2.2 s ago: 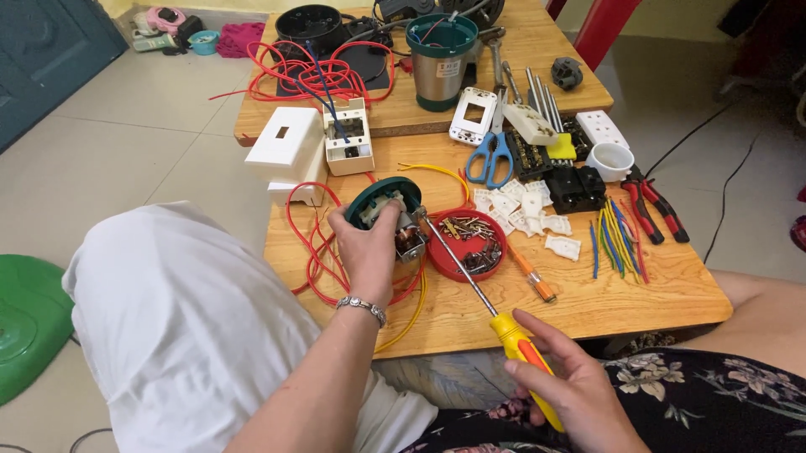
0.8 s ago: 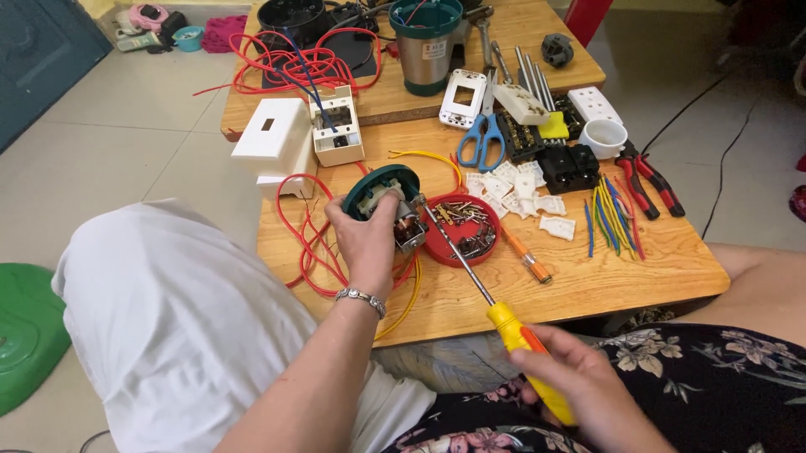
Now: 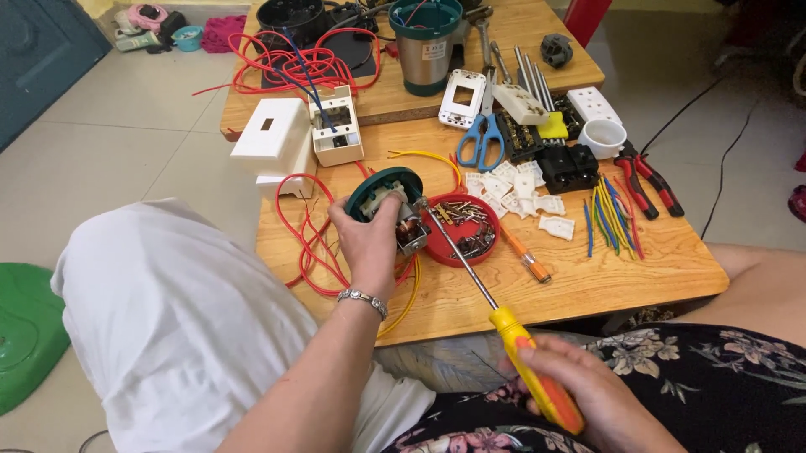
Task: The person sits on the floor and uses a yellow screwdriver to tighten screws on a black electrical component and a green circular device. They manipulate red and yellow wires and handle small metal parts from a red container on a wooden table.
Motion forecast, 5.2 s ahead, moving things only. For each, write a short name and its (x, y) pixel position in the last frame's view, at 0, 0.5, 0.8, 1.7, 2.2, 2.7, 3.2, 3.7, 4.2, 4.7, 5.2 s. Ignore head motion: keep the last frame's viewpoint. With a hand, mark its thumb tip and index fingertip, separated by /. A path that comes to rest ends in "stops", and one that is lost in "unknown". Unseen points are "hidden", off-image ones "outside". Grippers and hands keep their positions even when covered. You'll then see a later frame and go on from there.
left hand: (396, 197)/(356, 197) (395, 196)/(357, 197) (397, 193)/(354, 193) (393, 195)/(354, 195) (399, 195)/(359, 195) (399, 196)/(358, 194) (403, 192)/(363, 188) (409, 190)/(367, 188) stops
right hand: (526, 354)/(510, 355) (514, 365)/(506, 338) (524, 353)/(511, 342) (516, 359)/(518, 326) (514, 350)/(502, 336) (531, 339)/(496, 346) (518, 335)/(490, 347) (466, 249)/(454, 260) (453, 248)/(446, 254) (439, 246)/(447, 248) (452, 229)/(446, 245)

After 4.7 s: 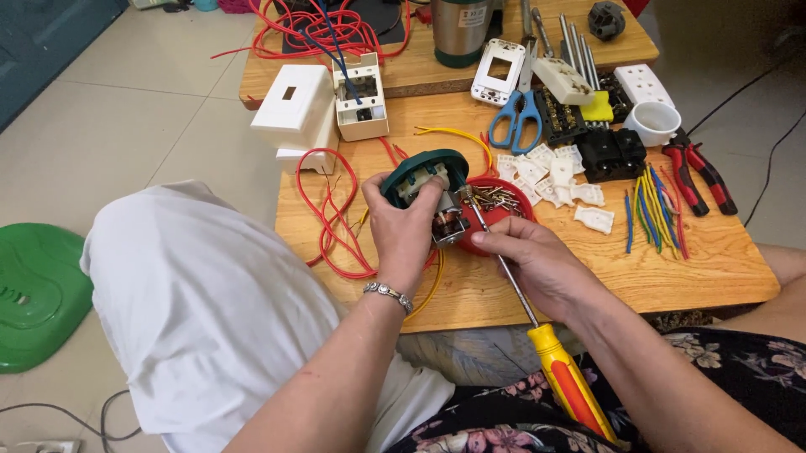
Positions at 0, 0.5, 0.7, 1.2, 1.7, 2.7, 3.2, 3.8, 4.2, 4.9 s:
green circular device with motor: (432, 190) (431, 192) (429, 193) (428, 190) (428, 190) (400, 182) (400, 180) (397, 180) (396, 181) (413, 178)
left hand: (443, 178)/(395, 175) (445, 180)/(396, 176) (442, 181)/(394, 177) (442, 176)/(393, 174) (439, 175)/(393, 172) (410, 168)/(364, 173) (408, 166)/(361, 171) (406, 165)/(360, 171) (400, 166)/(357, 175) (408, 162)/(378, 170)
right hand: (470, 237)/(477, 238) (485, 220)/(476, 236) (472, 222)/(473, 233) (469, 224)/(476, 229) (469, 207)/(467, 219) (476, 209)/(477, 211) (475, 219)/(475, 209) (468, 212)/(465, 203) (472, 211)/(473, 201) (460, 210)/(463, 223)

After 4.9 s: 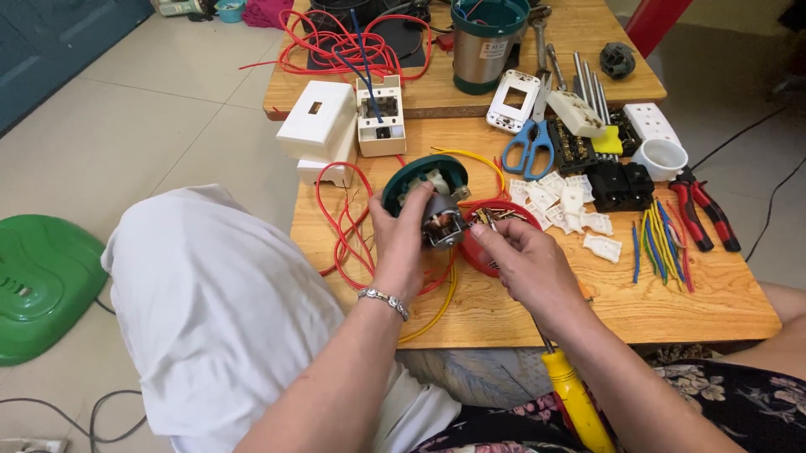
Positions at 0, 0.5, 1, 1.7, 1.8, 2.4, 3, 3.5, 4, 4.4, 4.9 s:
yellow and red screwdriver: (555, 361) (561, 363) (564, 361) (577, 362) (575, 362) (553, 365) (557, 364) (562, 366) stops
green circular device with motor: (431, 196) (453, 200) (471, 203) (507, 187) (515, 185) (473, 191) (446, 196) (461, 212) (466, 212) stops
left hand: (428, 181)/(397, 187) (458, 183)/(420, 181) (465, 186)/(434, 180) (447, 177)/(458, 171) (464, 180)/(463, 166) (452, 186)/(459, 194) (441, 184)/(415, 190) (467, 196)/(431, 198) (476, 195)/(438, 198) (484, 199)/(438, 198) (486, 200)/(439, 198)
right hand: (477, 230)/(477, 243) (460, 242)/(488, 237) (472, 248)/(508, 233) (552, 210)/(526, 228) (559, 211)/(529, 228) (510, 216)/(485, 242) (507, 241)/(496, 253) (513, 246)/(502, 259) (517, 247)/(505, 258) stops

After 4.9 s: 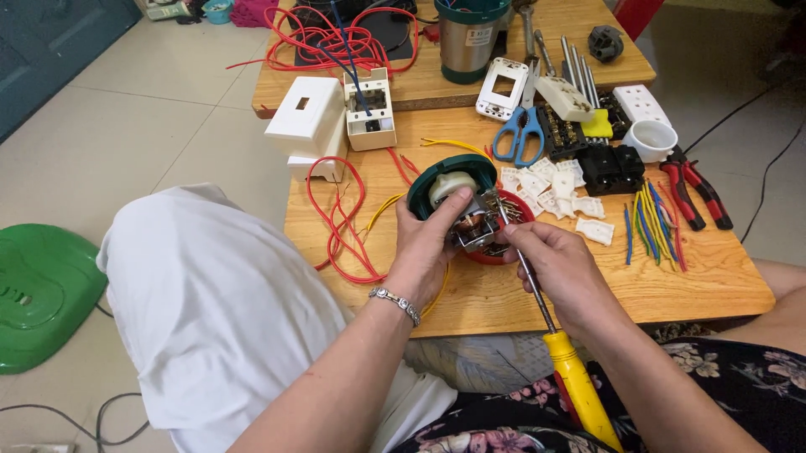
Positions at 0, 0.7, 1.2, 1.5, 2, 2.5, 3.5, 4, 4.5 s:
yellow and red screwdriver: (558, 344) (564, 350) (568, 357) (566, 355) (567, 355) (564, 358) (565, 364) (567, 372) (563, 353)
left hand: (475, 186)/(429, 187) (492, 197)/(433, 182) (491, 203)/(430, 191) (490, 201)/(428, 190) (477, 208)/(435, 188) (478, 212)/(430, 190) (471, 211)/(429, 189) (470, 209)/(426, 184) (463, 206)/(426, 191)
right hand: (511, 230)/(500, 242) (515, 236)/(507, 245) (523, 226)/(509, 242) (532, 255)/(508, 269) (543, 260)/(516, 266) (531, 262)/(505, 270) (529, 279)/(509, 301) (525, 279)/(509, 295) (525, 275)/(509, 280)

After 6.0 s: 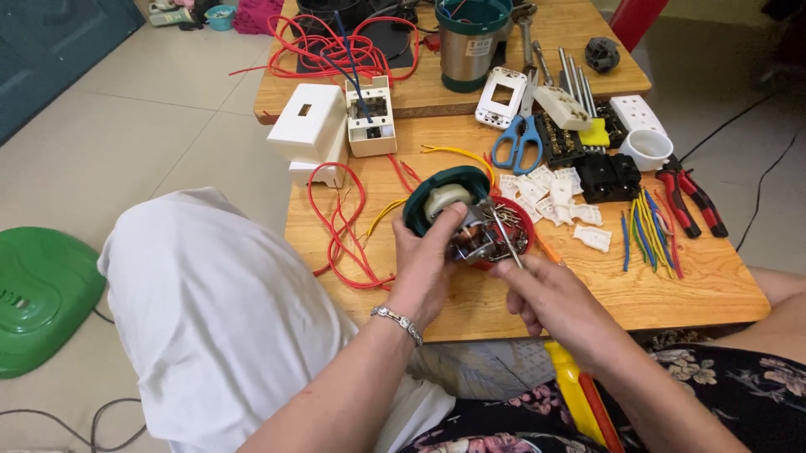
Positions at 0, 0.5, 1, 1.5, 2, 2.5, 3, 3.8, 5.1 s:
yellow and red screwdriver: (559, 354) (560, 341) (517, 316) (508, 320) (503, 323) (498, 322) (507, 310) stops
green circular device with motor: (455, 210) (434, 204) (401, 196) stops
left hand: (458, 212)/(431, 202) (433, 199)/(417, 196) (398, 188)/(404, 189) (393, 182)/(415, 190) (398, 184)/(406, 193) (391, 180)/(402, 191) (392, 182)/(394, 197) (377, 179)/(392, 191) (394, 183)/(388, 191)
right hand: (504, 268)/(503, 293) (537, 352)/(538, 310) (510, 354)/(503, 292) (508, 357)/(498, 306) (505, 360)/(495, 308) (502, 360)/(489, 306) (510, 347)/(503, 298) (512, 332)/(493, 305) (503, 330)/(507, 306)

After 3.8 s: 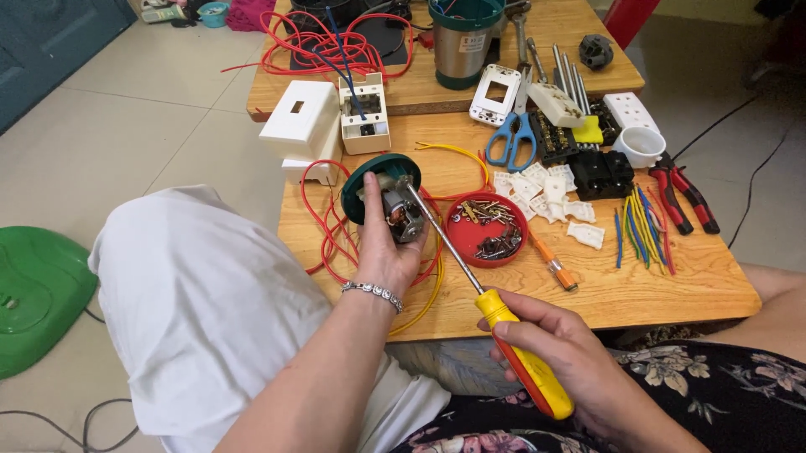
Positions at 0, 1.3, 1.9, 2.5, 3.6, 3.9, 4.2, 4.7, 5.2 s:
green circular device with motor: (388, 196) (387, 193) (373, 184) (382, 189) (387, 182) (385, 187) (388, 181) (388, 179) (394, 183)
left hand: (369, 179)/(384, 190) (385, 182)/(380, 190) (370, 175)/(362, 179) (381, 177)/(375, 196) (384, 171)/(376, 185) (381, 175)/(385, 185) (386, 170)/(383, 181) (386, 170)/(377, 180) (394, 173)/(380, 180)
right hand: (503, 330)/(485, 303) (494, 328)/(498, 304) (527, 309)/(472, 304) (497, 326)/(490, 298) (517, 335)/(469, 333) (495, 341)/(487, 313) (511, 334)/(469, 339) (494, 342)/(471, 338) (515, 324)/(466, 335)

